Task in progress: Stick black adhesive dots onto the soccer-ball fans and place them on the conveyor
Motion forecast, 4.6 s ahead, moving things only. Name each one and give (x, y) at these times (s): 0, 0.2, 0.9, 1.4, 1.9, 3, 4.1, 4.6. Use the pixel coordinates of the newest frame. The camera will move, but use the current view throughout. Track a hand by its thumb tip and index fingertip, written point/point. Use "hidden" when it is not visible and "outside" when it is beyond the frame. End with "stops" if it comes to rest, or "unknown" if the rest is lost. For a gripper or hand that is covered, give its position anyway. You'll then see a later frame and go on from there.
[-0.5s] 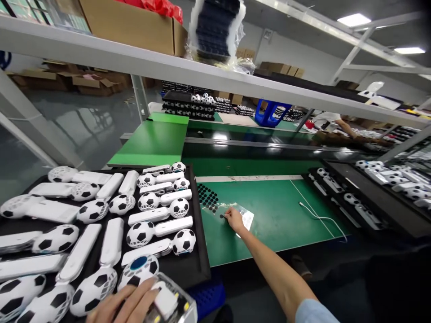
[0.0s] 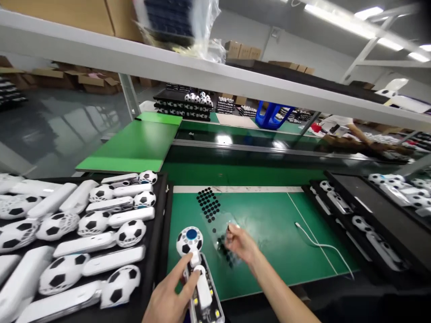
soccer-ball handheld fan: (198, 274) (227, 256) (214, 272) (177, 280) (196, 256) (196, 255) (209, 233) (209, 231)
black adhesive dot: (228, 228) (238, 220) (221, 236) (205, 251) (199, 261) (198, 260) (211, 242) hidden
left hand: (181, 283)/(198, 270) (216, 261)/(218, 245) (232, 288)/(217, 257) (188, 280)/(177, 255) (201, 271)/(194, 239) (204, 269)/(195, 237) (211, 245)/(204, 227) (212, 248)/(199, 229)
right hand: (225, 220)/(226, 228) (242, 220)/(239, 226) unknown

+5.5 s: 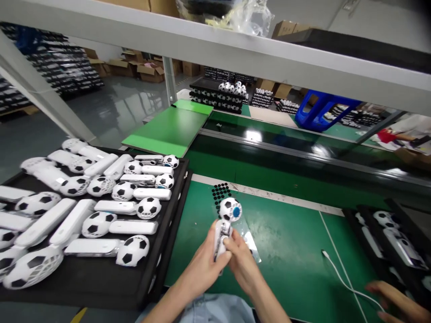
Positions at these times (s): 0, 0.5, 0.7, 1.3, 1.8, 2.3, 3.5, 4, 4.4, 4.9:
soccer-ball handheld fan: (225, 231) (280, 209) (277, 204) (277, 204) hidden hidden hidden hidden hidden hidden
soccer-ball handheld fan: (108, 249) (114, 252) (114, 251) (177, 279) (183, 265) (181, 269) (161, 268) (238, 218) (306, 215) (306, 215)
black adhesive dot: hidden hidden hidden hidden (204, 255) (194, 262) (195, 250) hidden hidden hidden
left hand: (229, 253)/(219, 223) (97, 264)/(119, 244) (109, 249)/(115, 242) (188, 269)/(196, 266) (198, 276)/(193, 242) (197, 280)/(197, 239) (196, 249)/(197, 234) (182, 229)/(173, 221) unknown
right hand: (225, 235)/(221, 228) (281, 203)/(284, 206) (262, 208)/(262, 211) (218, 226)/(221, 230) (205, 253)/(206, 257) (200, 259)/(197, 269) (210, 267)/(197, 247) (245, 230)/(247, 221) (249, 212)/(247, 211) (214, 217)/(216, 220)

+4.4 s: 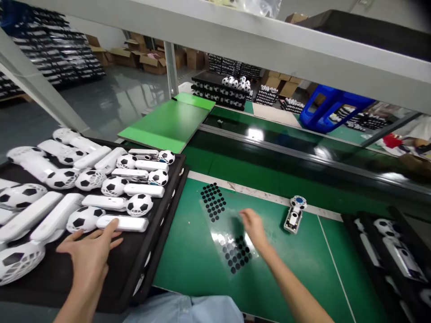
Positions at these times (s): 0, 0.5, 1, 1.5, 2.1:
soccer-ball handheld fan: (106, 222) (97, 228) (184, 256) (189, 257) (191, 253)
black adhesive dot: hidden hidden (201, 256) (189, 264) (189, 261)
right hand: (245, 214)/(243, 213) (209, 218)/(211, 220) (202, 253)/(206, 254) (195, 262)/(193, 270) (197, 259)/(190, 268)

